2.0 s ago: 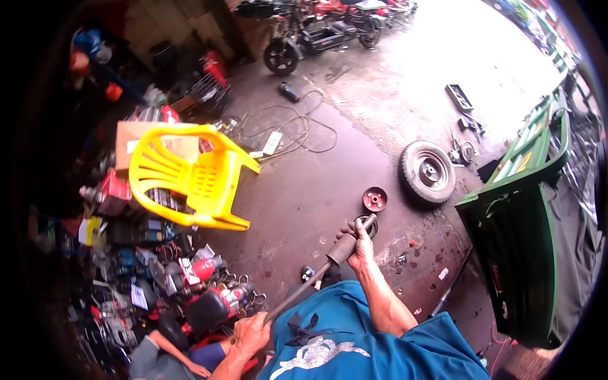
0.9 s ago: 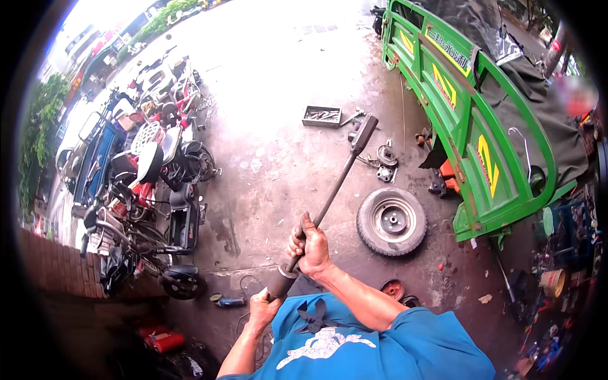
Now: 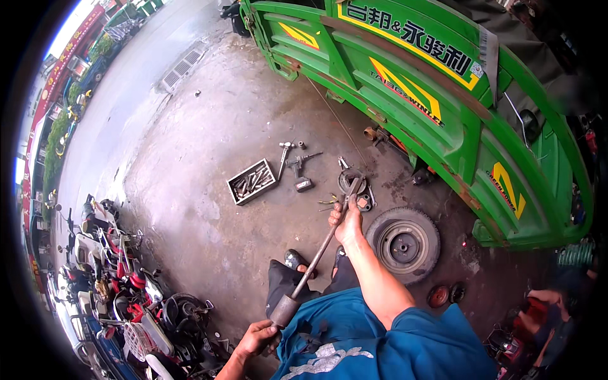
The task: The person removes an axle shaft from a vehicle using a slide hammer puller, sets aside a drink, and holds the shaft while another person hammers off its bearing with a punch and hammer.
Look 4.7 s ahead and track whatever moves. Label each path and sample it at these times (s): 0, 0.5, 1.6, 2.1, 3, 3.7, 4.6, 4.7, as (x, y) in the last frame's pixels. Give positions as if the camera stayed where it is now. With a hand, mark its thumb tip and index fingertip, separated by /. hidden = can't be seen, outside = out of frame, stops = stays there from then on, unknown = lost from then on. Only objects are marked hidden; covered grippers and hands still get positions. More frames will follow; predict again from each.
steel slide hammer puller: (320, 254) (330, 191) (347, 179) (347, 179) (352, 174) stops
left hand: (274, 326)/(280, 332) (292, 221)/(294, 231) (315, 216)/(313, 219) (313, 213)/(317, 220) (308, 214)/(313, 221) (311, 215)/(314, 219) stops
right hand: (358, 195)/(344, 204) (367, 162)/(360, 161) (371, 156)/(363, 157) (363, 161)/(357, 168) (349, 172)/(348, 183) (346, 171)/(345, 181) (354, 166)/(352, 176) (355, 166)/(353, 177)

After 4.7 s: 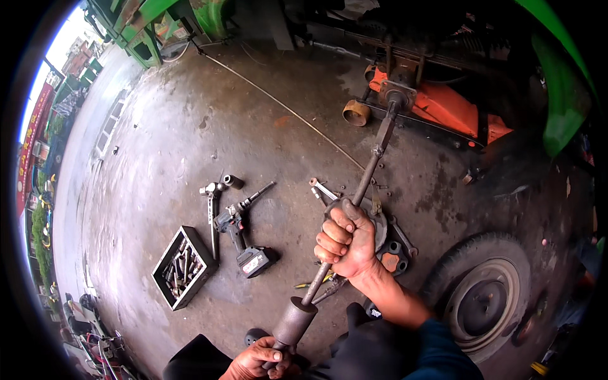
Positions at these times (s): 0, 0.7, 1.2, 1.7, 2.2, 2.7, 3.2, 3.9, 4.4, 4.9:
steel slide hammer puller: (347, 225) (351, 216) (351, 215) (347, 216) (353, 213) (346, 214) (344, 215) (348, 213) stops
left hand: (285, 358)/(296, 348) (285, 362)/(294, 359) (292, 361)/(300, 353) (291, 358)/(289, 350) (294, 351)/(291, 349) (285, 346)/(279, 342) (286, 346)/(279, 339) (295, 354)/(291, 348) (298, 351)/(292, 344) (282, 346)/(277, 338)
right hand: (350, 201)/(354, 231) (350, 200)/(351, 234) (345, 221)/(346, 252) (328, 231)/(337, 261) (343, 207)/(345, 239) (318, 233)/(321, 257) (327, 218)/(329, 245) (345, 211)/(346, 240) (337, 214)/(343, 243) (346, 191)/(344, 218)

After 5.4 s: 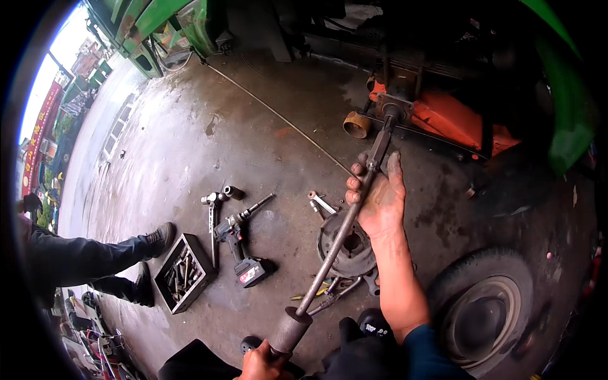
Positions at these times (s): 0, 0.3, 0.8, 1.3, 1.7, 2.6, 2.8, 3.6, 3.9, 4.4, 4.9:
steel slide hammer puller: (342, 233) (346, 230) (353, 233) (347, 254) (330, 295) outside hidden hidden hidden hidden hidden
steel axle shaft with bearing: (391, 116) (391, 116) (391, 116) (382, 128) (387, 118) outside hidden hidden hidden hidden hidden
left hand: (291, 359)/(284, 347) (295, 339)/(300, 321) (341, 306)/(324, 293) (315, 336)/(310, 335) (300, 357)/(297, 356) outside unknown
right hand: (390, 158)/(364, 163) (390, 139)/(372, 149) (394, 146)/(377, 155) (396, 153)/(377, 168) (386, 159)/(378, 172) outside unknown

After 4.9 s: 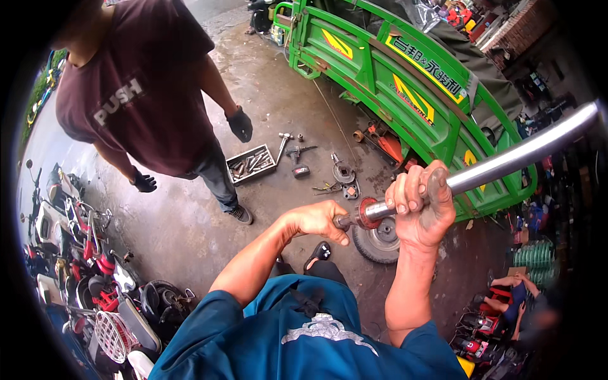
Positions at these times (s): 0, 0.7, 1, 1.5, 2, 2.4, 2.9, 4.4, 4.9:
steel slide hammer puller: (340, 222) (388, 225) (375, 229) (387, 223) (350, 235) (350, 234) (389, 226) (374, 230) (353, 233)
steel axle shaft with bearing: (470, 178) (498, 197) (499, 189) (497, 184) (503, 185) (500, 193) (503, 193) (485, 198) (481, 199)
left hand: (351, 240)/(347, 230) (398, 237)/(400, 222) (407, 236)/(403, 222) (400, 235)/(399, 223) (396, 230)/(388, 216) (393, 225)/(385, 211) (399, 242)/(394, 230) (388, 244)/(384, 232) (385, 215)/(378, 208)
right hand: (450, 166)/(429, 187) (500, 181)/(485, 199) (502, 173)/(488, 191) (490, 174)/(479, 192) (504, 173)/(486, 191) (496, 179)/(478, 195) (498, 178)/(483, 194) (484, 188)/(472, 202) (479, 182)/(467, 197)

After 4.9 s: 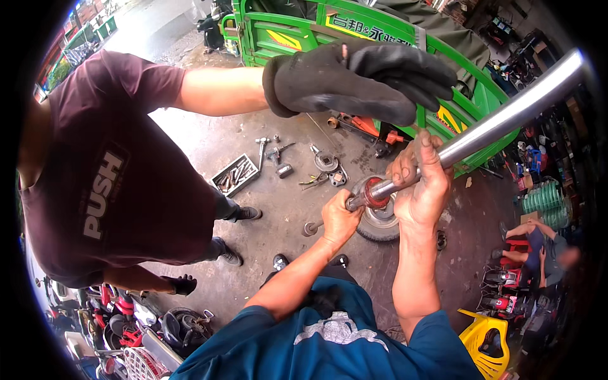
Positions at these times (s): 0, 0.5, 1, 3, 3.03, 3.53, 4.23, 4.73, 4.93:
steel slide hammer puller: (328, 220) (349, 212) (332, 221) (279, 239) (273, 239) (277, 265) (360, 262) (439, 237) (454, 247)
steel axle shaft with bearing: (451, 154) (458, 155) (428, 127) (350, 69) (349, 65) (289, 146) hidden hidden hidden
left hand: (357, 195)/(347, 190) (366, 233)/(364, 222) (354, 207)/(345, 201) (290, 228)/(288, 233) (288, 228)/(286, 234) (294, 259)/(288, 265) (369, 271)/(363, 269) (442, 247)/(440, 243) (464, 260)/(463, 254)
right hand: (430, 134)/(422, 155) (440, 138)/(429, 152) (373, 145)/(387, 153) (303, 85)/(318, 118) (312, 77)/(327, 112) (294, 121)/(277, 144) (422, 324)/(418, 322) (457, 292)/(451, 291) (455, 259)/(445, 259)

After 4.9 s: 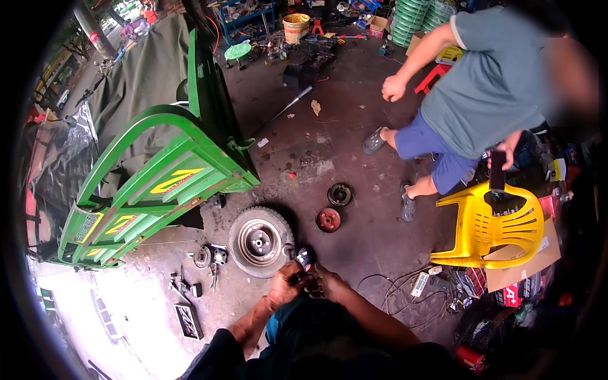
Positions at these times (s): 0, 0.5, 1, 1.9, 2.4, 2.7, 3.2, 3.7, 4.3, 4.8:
steel slide hammer puller: (293, 271) (346, 203) (404, 162) (358, 85) (336, 56) (285, 41) (248, 44) (240, 34) (241, 28) (257, 34)
left hand: (309, 280)/(301, 278) (293, 198)/(286, 178) (309, 138)/(302, 136) (300, 71)/(297, 76) (274, 47)/(274, 50) (272, 24)/(278, 31) (251, 36)/(253, 36) (241, 35)/(241, 36) (240, 32)/(241, 35) (267, 75)/(265, 71)
right hand: (320, 264)/(310, 274) (340, 188)/(343, 193) (399, 153)/(404, 155) (404, 97)/(406, 98) (336, 47)/(338, 47) (281, 32)/(284, 31) (243, 47)/(246, 49) (274, 51)/(276, 54) (274, 68)/(279, 72) (285, 68)/(296, 68)

